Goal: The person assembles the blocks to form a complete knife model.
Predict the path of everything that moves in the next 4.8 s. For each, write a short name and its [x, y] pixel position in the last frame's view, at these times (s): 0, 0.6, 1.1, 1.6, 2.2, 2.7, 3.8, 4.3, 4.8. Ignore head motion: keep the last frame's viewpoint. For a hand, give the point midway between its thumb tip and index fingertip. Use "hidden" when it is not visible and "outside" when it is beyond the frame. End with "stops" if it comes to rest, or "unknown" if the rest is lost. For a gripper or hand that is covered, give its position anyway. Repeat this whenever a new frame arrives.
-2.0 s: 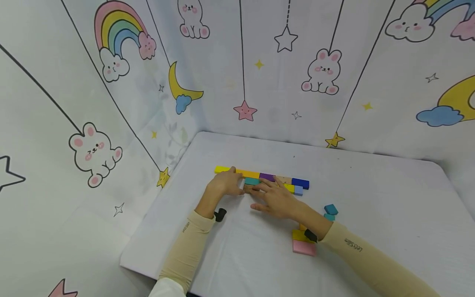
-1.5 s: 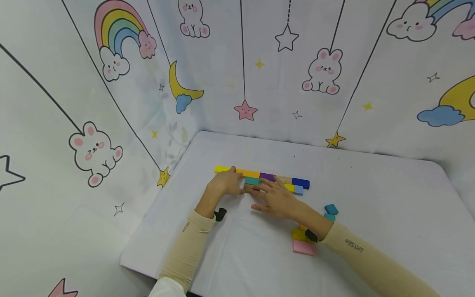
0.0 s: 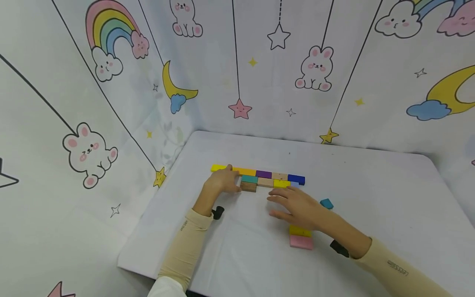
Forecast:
orange block: [300, 221] [300, 221] [300, 221] [301, 215] [293, 212] [283, 207] [273, 199] [269, 195] [266, 192]
right hand: [270, 208] [294, 218] [305, 222] [306, 233] [298, 227] [286, 225] [274, 217] [269, 212] [267, 209]

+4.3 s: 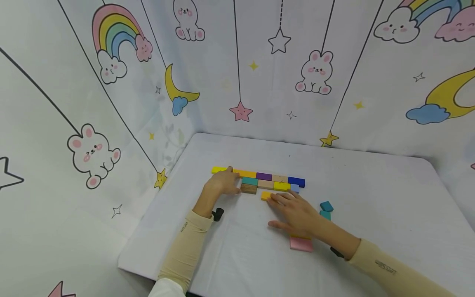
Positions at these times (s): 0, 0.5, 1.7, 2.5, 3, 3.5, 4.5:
right hand: [270, 214] [267, 210] [264, 206] [264, 205] unknown

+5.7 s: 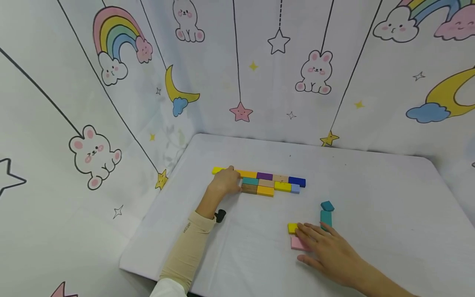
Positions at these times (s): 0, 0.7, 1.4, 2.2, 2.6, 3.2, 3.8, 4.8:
yellow block: [298, 229] [294, 221] [291, 215] [286, 205] [284, 202] [284, 196] stops
right hand: [298, 246] [294, 238] [291, 231] [286, 220] [285, 216] [283, 211] [282, 207] [286, 207]

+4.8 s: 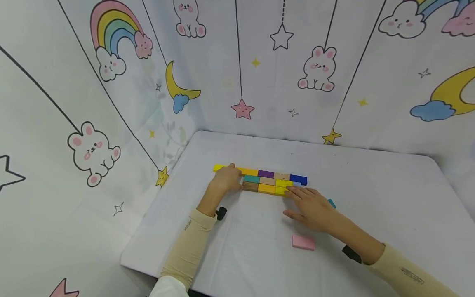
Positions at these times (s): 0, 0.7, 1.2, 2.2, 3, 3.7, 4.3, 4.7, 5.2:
pink block: [304, 242] [304, 242] [302, 243] [298, 237] [284, 229] [275, 223] [268, 218] [265, 216] [261, 213]
right hand: [287, 206] [297, 241] [303, 256] [300, 267] [289, 255] [280, 247] [273, 243] [270, 240] [266, 235]

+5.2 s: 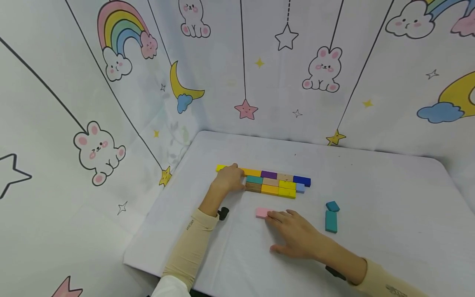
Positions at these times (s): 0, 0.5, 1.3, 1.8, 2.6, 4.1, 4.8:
pink block: [265, 214] [261, 209] [257, 202] [254, 198] [251, 194] stops
right hand: [269, 236] [266, 231] [260, 222] [257, 218] [254, 214] [255, 213] [270, 217]

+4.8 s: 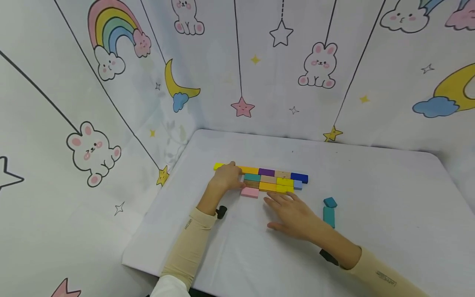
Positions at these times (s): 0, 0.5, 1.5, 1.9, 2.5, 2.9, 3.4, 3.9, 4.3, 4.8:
long teal block: [329, 217] [329, 217] [329, 217] [329, 217] [328, 217] [321, 216] [318, 215] [311, 213] [306, 213] [300, 212]
right hand: [267, 214] [287, 214] [319, 221] [331, 225] [333, 229] [326, 233] [322, 233] [315, 230] [310, 230] [305, 230]

